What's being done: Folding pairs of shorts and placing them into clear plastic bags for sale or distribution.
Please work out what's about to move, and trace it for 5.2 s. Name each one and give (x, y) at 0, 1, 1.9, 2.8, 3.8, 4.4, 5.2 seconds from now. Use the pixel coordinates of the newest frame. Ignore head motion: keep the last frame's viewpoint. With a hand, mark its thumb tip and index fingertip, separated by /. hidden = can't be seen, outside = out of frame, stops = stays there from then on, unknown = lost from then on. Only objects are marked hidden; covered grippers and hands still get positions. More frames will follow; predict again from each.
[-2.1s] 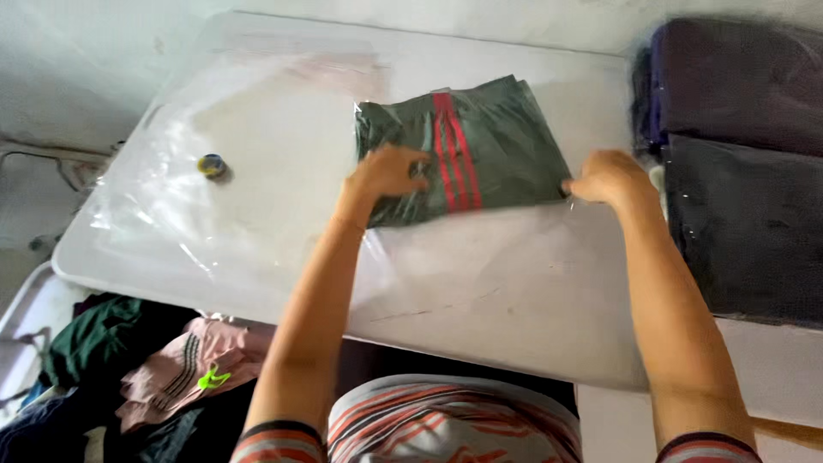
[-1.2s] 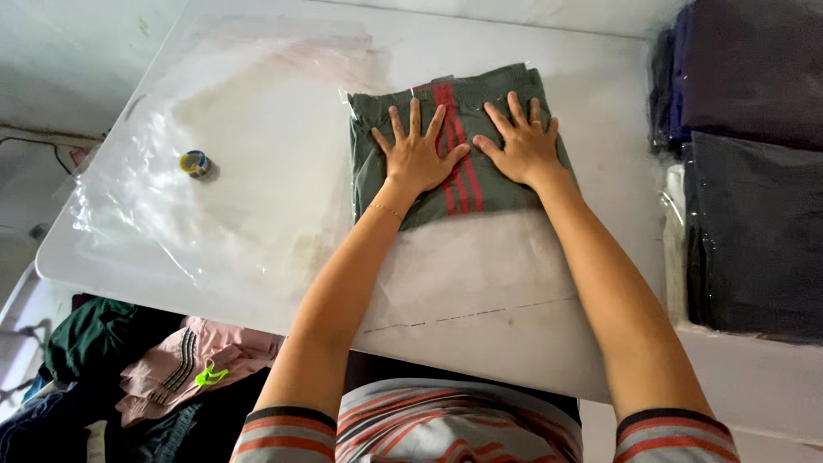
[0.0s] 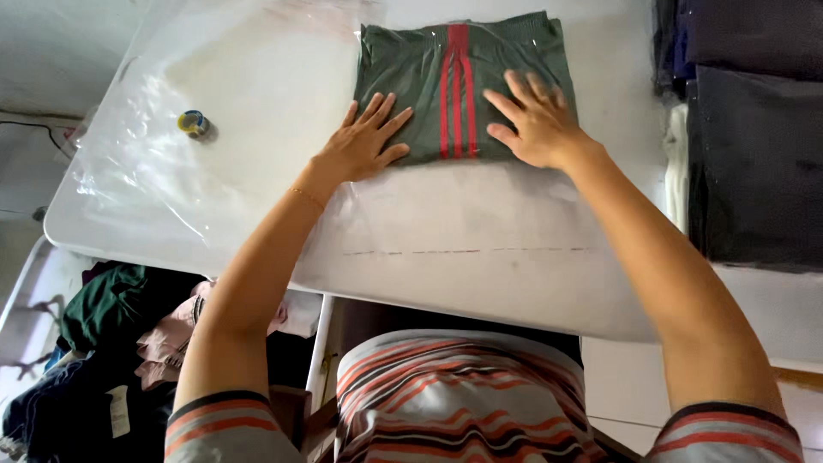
left hand: (406, 146)/(410, 110) (350, 176)/(357, 176) (340, 122)/(348, 129) (354, 111)/(350, 126) (443, 137)/(438, 102) (430, 116)/(415, 80) (435, 91)/(418, 87)
right hand: (491, 126)/(487, 92) (608, 183)/(568, 172) (600, 147)/(596, 149) (571, 118)/(579, 125) (556, 108)/(595, 86) (489, 117)/(510, 75) (489, 106)/(505, 85)

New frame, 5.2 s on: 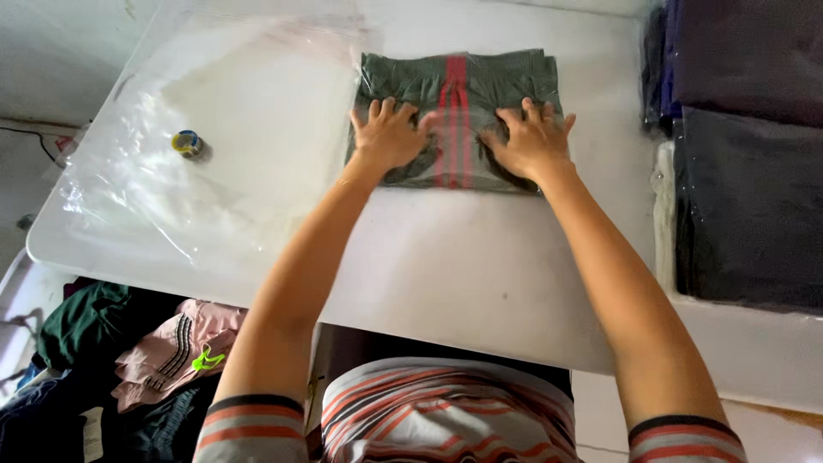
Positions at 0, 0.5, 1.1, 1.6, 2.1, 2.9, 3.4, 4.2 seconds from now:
left hand: (431, 117)/(415, 112) (450, 114)/(429, 77) (449, 111)/(429, 80) (452, 113)/(429, 80) (452, 113)/(429, 80) (446, 109)/(427, 77) (398, 96)/(372, 71) (354, 133)/(360, 127)
right hand: (484, 133)/(500, 114) (471, 113)/(492, 78) (473, 110)/(488, 82) (473, 109)/(486, 83) (473, 109)/(487, 84) (473, 109)/(486, 84) (500, 105)/(516, 77) (563, 137)/(555, 135)

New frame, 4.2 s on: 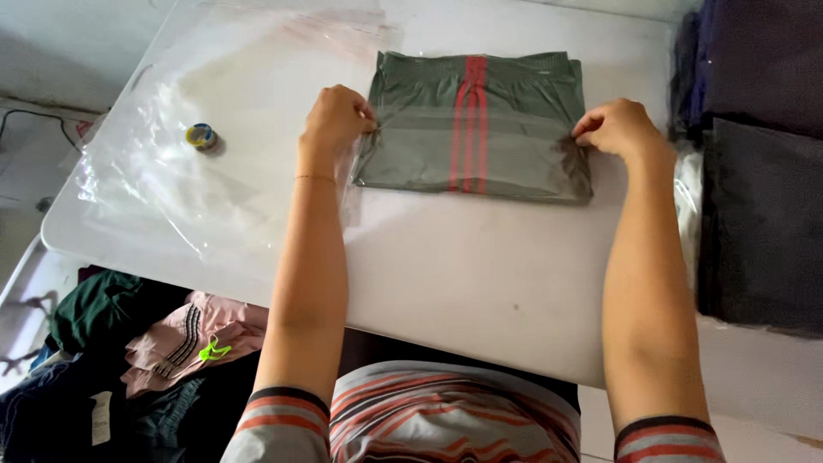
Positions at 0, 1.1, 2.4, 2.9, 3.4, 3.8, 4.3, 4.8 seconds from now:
green red-striped shorts in clear plastic bag: (473, 125) (478, 115) (487, 137) stops
left hand: (367, 129)/(373, 123) (365, 131)/(371, 119) (419, 96)/(393, 62) (459, 122)/(442, 87) stops
right hand: (583, 141)/(574, 138) (593, 129)/(582, 110) (564, 106)/(590, 71) (523, 116)/(539, 85) stops

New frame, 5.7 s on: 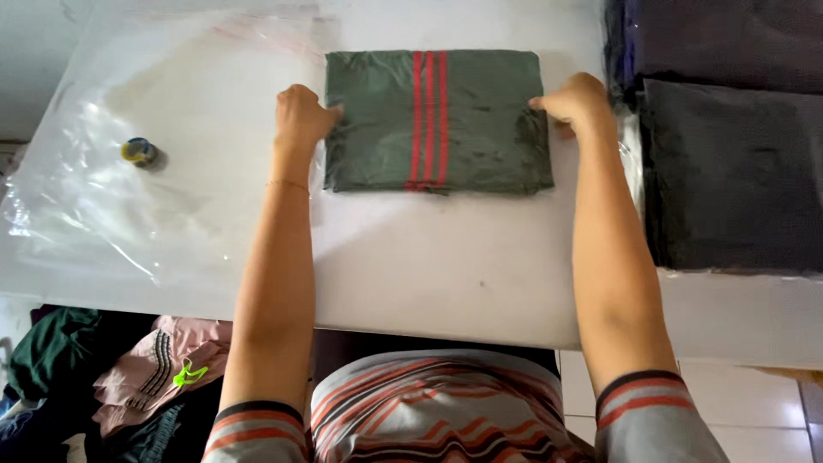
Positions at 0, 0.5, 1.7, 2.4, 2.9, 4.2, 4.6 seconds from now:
green red-striped shorts in clear plastic bag: (435, 121) (425, 123) (718, 104) (776, 164) outside stops
left hand: (336, 112)/(308, 119) (348, 120)/(319, 129) (610, 113)/(600, 128) (650, 163)/(646, 173) (686, 223)/(671, 188) outside outside
right hand: (513, 109)/(544, 117) (521, 119)/(542, 111) outside outside (800, 134)/outside (310, 376)/(298, 367) (296, 388)/(291, 379)

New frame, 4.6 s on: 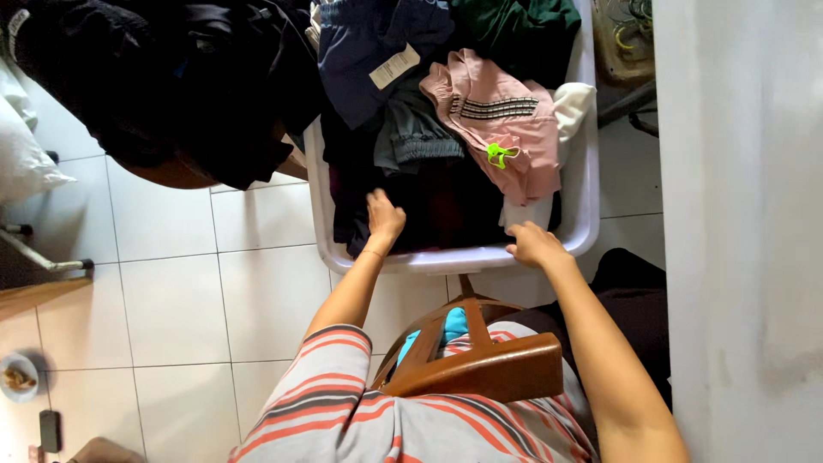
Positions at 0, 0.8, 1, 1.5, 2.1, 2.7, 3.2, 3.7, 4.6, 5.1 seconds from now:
black pants with white lettering: (441, 210) (452, 211) (462, 207) (472, 173) (635, 273) (477, 59) (795, 269) outside outside outside
left hand: (384, 197)/(360, 179) (455, 229)/(448, 209) (453, 219)/(460, 207) (439, 134)/(431, 102) (693, 284)/(820, 123) outside outside outside outside outside
right hand: (507, 245)/(508, 231) (469, 227)/(448, 188) (474, 226)/(471, 203) (548, 169)/(561, 125) (806, 167)/outside (504, 215)/(515, 193) outside outside outside outside

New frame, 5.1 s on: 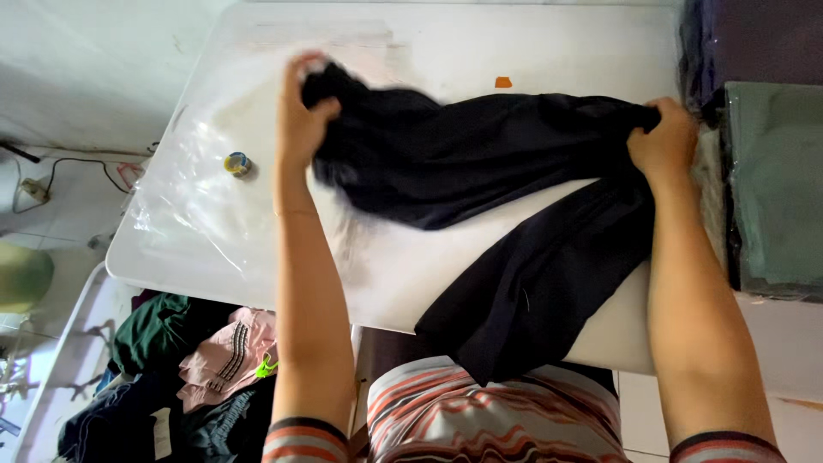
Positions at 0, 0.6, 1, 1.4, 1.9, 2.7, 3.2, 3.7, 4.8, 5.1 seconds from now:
black pants with white lettering: (527, 144) (518, 151) (521, 147) (487, 166) (452, 138) (503, 127) (418, 122) (376, 143) (392, 133) (391, 144)
left hand: (330, 104)/(311, 47) (319, 104)/(298, 96) (312, 134)/(269, 107) (482, 148)/(472, 143) (475, 115)/(483, 116) (480, 166)/(480, 153) (246, 112)/(239, 99) (469, 164)/(472, 106) (327, 117)/(327, 119) (302, 75)/(291, 92)
right hand: (643, 130)/(642, 113) (537, 176)/(518, 142) (616, 184)/(665, 126) (532, 184)/(603, 112) (522, 187)/(525, 135) (809, 95)/(783, 52) (638, 142)/(632, 115) (570, 148)/(570, 138) (629, 118)/(618, 110) (562, 218)/(577, 146)

